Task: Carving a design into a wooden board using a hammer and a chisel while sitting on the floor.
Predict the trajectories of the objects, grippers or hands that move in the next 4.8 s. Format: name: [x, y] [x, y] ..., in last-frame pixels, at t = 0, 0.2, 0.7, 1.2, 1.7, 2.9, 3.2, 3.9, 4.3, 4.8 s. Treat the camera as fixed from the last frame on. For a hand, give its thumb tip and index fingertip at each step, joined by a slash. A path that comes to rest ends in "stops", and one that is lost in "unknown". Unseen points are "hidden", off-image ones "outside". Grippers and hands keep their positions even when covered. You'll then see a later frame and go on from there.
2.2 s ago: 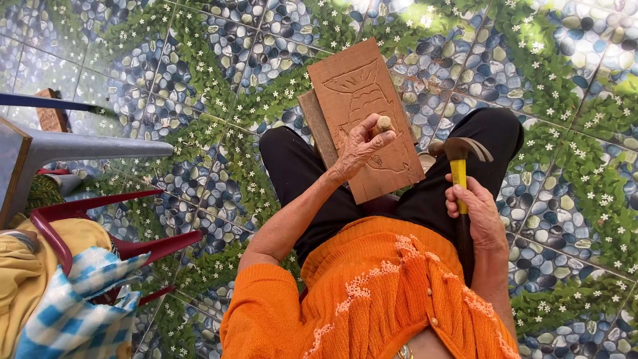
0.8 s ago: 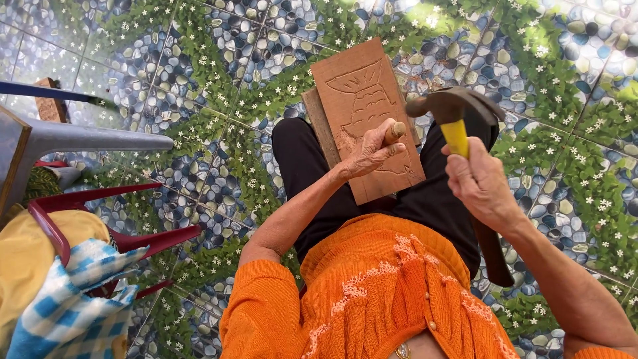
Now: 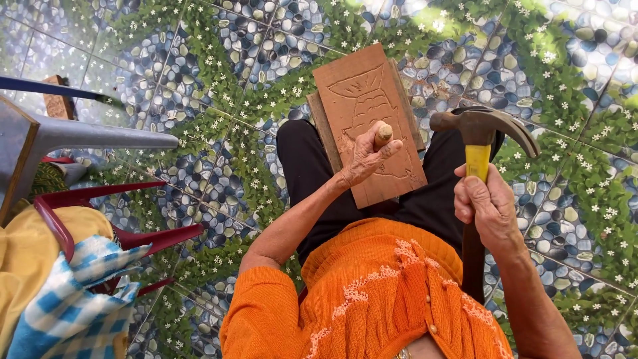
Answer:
claw hammer with yellow and black handle: [477, 172] [473, 175] [473, 168] [473, 160] [478, 172] [429, 185] [429, 184] [428, 182] [467, 170] [445, 158]
chisel with wooden handle: [381, 138] [382, 139] [388, 143] [389, 144] [354, 137] [346, 121] [353, 126] [365, 133] [377, 133] [381, 135]
left hand: [400, 141]/[390, 144] [402, 143]/[392, 146] [406, 150]/[392, 148] [404, 151]/[392, 149] [369, 135]/[365, 128] [370, 122]/[365, 113] [361, 121]/[369, 126] [388, 134]/[379, 137] [394, 130]/[385, 140] [398, 129]/[379, 142]
right hand: [470, 177]/[457, 174] [468, 181]/[455, 179] [460, 173]/[454, 170] [465, 173]/[454, 171] [470, 175]/[462, 177] [428, 175]/[412, 175] [428, 179]/[414, 179] [427, 192]/[420, 178] [457, 189]/[480, 149] [441, 183]/[459, 129]

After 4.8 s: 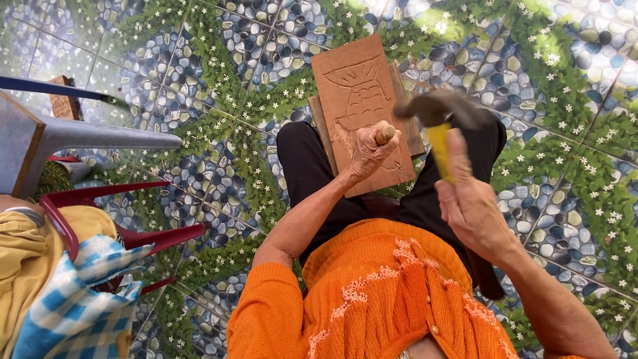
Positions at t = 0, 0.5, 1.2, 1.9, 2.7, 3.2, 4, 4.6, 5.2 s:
claw hammer with yellow and black handle: [444, 162] [428, 157] [434, 165] [424, 161] [435, 166] [431, 168] [439, 171] [411, 163] [441, 167]
chisel with wooden handle: [381, 138] [368, 132] [367, 135] [373, 139] [362, 147] [358, 136] [365, 141] [359, 139] [349, 142]
left hand: [398, 132]/[378, 145] [387, 130]/[377, 140] [391, 135]/[383, 136] [391, 136]/[387, 138] [381, 131]/[371, 148] [377, 128]/[371, 135] [384, 130]/[373, 143] [383, 133]/[371, 136] [371, 126]/[364, 140]
right hand: [440, 186]/[458, 133] [435, 183]/[439, 137] [438, 193]/[442, 146] [435, 196]/[433, 148] [440, 198]/[447, 151] [437, 200]/[440, 154] [439, 200]/[453, 154] [421, 196]/[419, 148] [443, 197]/[450, 151]

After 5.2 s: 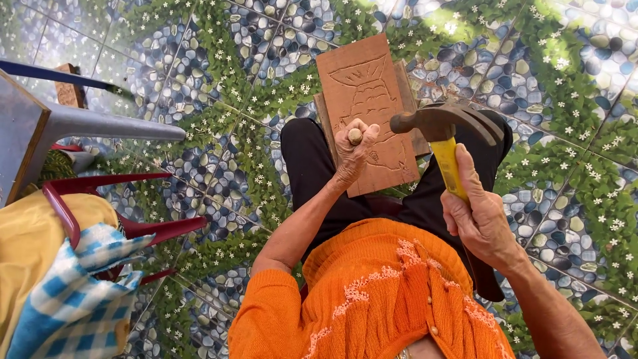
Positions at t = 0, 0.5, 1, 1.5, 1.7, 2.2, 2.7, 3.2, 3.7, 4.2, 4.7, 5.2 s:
claw hammer with yellow and black handle: [449, 168] [419, 171] [431, 176] [446, 177] [442, 180] [443, 185] [454, 179] [455, 176] [432, 186] [442, 180] [451, 183] [448, 186]
chisel with wooden handle: [355, 140] [375, 142] [375, 146] [343, 136] [354, 140] [364, 142] [373, 149] [355, 138] [360, 137] [338, 125] [321, 136] [315, 136]
left hand: [377, 125]/[370, 138] [397, 138]/[389, 146] [397, 142]/[387, 146] [361, 120]/[358, 135] [376, 123]/[368, 138] [384, 136]/[376, 143] [394, 139]/[385, 150] [376, 124]/[368, 137] [381, 134]/[371, 139] [341, 95]/[337, 106] [291, 111]/[298, 117] [280, 105]/[299, 115]
right hand: [449, 199]/[458, 152] [431, 203]/[423, 168] [439, 207]/[440, 172] [447, 205]/[459, 166] [444, 208]/[455, 170] [445, 212]/[453, 176] [443, 205]/[464, 168] [452, 203]/[470, 165] [434, 211]/[438, 179] [442, 203]/[453, 161] [449, 207]/[459, 167] [447, 210]/[456, 172]

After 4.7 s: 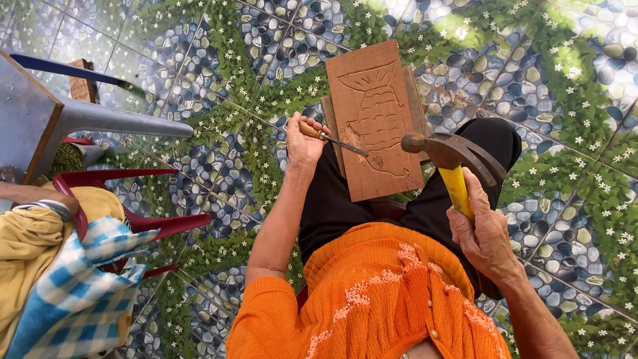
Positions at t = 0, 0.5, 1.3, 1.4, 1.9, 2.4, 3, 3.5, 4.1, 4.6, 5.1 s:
claw hammer with yellow and black handle: [456, 189] [453, 193] [453, 197] [453, 197] [452, 198] [420, 176] [453, 155] [451, 148] [485, 155] [460, 162] [459, 168]
chisel with wooden handle: [327, 138] [321, 138] [352, 134] [352, 134] [354, 132] [373, 145] [377, 138] [377, 138] [378, 137] [361, 131] [362, 131]
left hand: [298, 112]/[304, 119] [287, 106]/[306, 117] [355, 110]/[359, 131] [358, 111]/[360, 131] [366, 114]/[365, 131] [401, 142]/[390, 145] [396, 129]/[380, 141] [395, 128]/[377, 142] [396, 127]/[379, 141] [378, 117]/[366, 134] [379, 120]/[369, 134]
right hand: [453, 214]/[465, 174] [451, 217]/[462, 179] [451, 218]/[462, 183] [451, 218]/[462, 183] [452, 218]/[464, 182] [423, 204]/[423, 163] [452, 184]/[464, 122] [450, 186]/[470, 123] [473, 180]/[518, 140] [458, 196]/[476, 144] [457, 199]/[474, 150]

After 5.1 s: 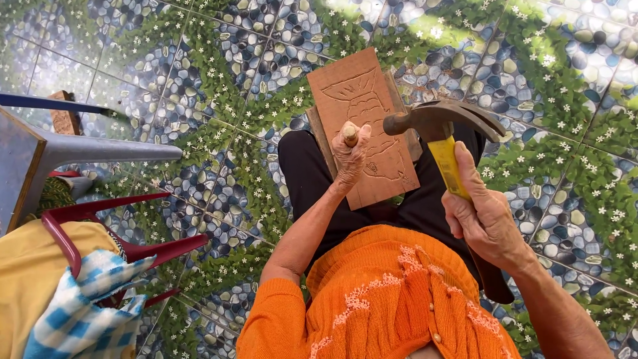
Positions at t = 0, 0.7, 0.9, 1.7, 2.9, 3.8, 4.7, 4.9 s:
claw hammer with yellow and black handle: [449, 170] [428, 159] [475, 161] [451, 175] [424, 165] [443, 180] [411, 176] [441, 175]
chisel with wooden handle: [351, 140] [365, 146] [367, 148] [353, 145] [360, 149] [349, 149] [364, 154] [351, 152]
left hand: [366, 127]/[358, 142] [381, 134]/[373, 147] [384, 136]/[369, 152] [370, 132]/[361, 148] [376, 137]/[367, 147] [368, 138]/[358, 146] [384, 147]/[371, 153] [367, 137]/[362, 148]
right hand: [451, 199]/[461, 151] [440, 192]/[442, 139] [464, 188]/[500, 146] [451, 204]/[465, 157] [433, 196]/[434, 148] [446, 212]/[453, 168] [426, 209]/[416, 170] [447, 204]/[455, 156]

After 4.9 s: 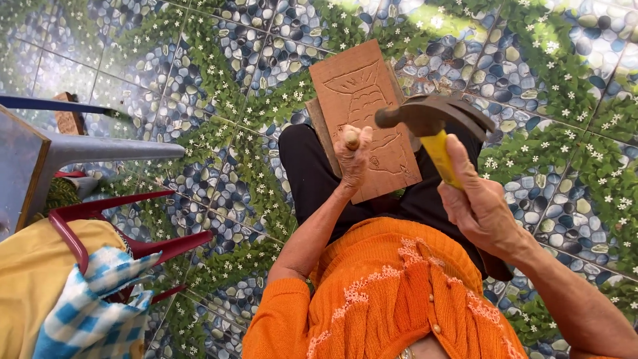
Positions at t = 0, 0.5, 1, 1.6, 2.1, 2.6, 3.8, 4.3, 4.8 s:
claw hammer with yellow and black handle: [442, 162] [442, 169] [443, 169] [466, 158] [458, 170] [439, 163] [434, 165] [469, 185] [442, 192]
chisel with wooden handle: [351, 143] [345, 153] [353, 148] [337, 140] [347, 188] [346, 178] [367, 141] [376, 146] [374, 147]
left hand: [368, 128]/[363, 139] [363, 136]/[358, 149] [372, 134]/[364, 147] [355, 120]/[354, 136] [381, 188]/[383, 171] [385, 186]/[381, 167] [390, 136]/[374, 144] [397, 145]/[379, 151] [391, 150]/[387, 154]
right hand: [448, 191]/[455, 142] [446, 199]/[450, 154] [450, 201]/[455, 155] [460, 178]/[479, 125] [448, 176]/[443, 168] [432, 172]/[429, 165] [427, 175]/[424, 170] [455, 191]/[454, 179] [436, 203]/[435, 189]

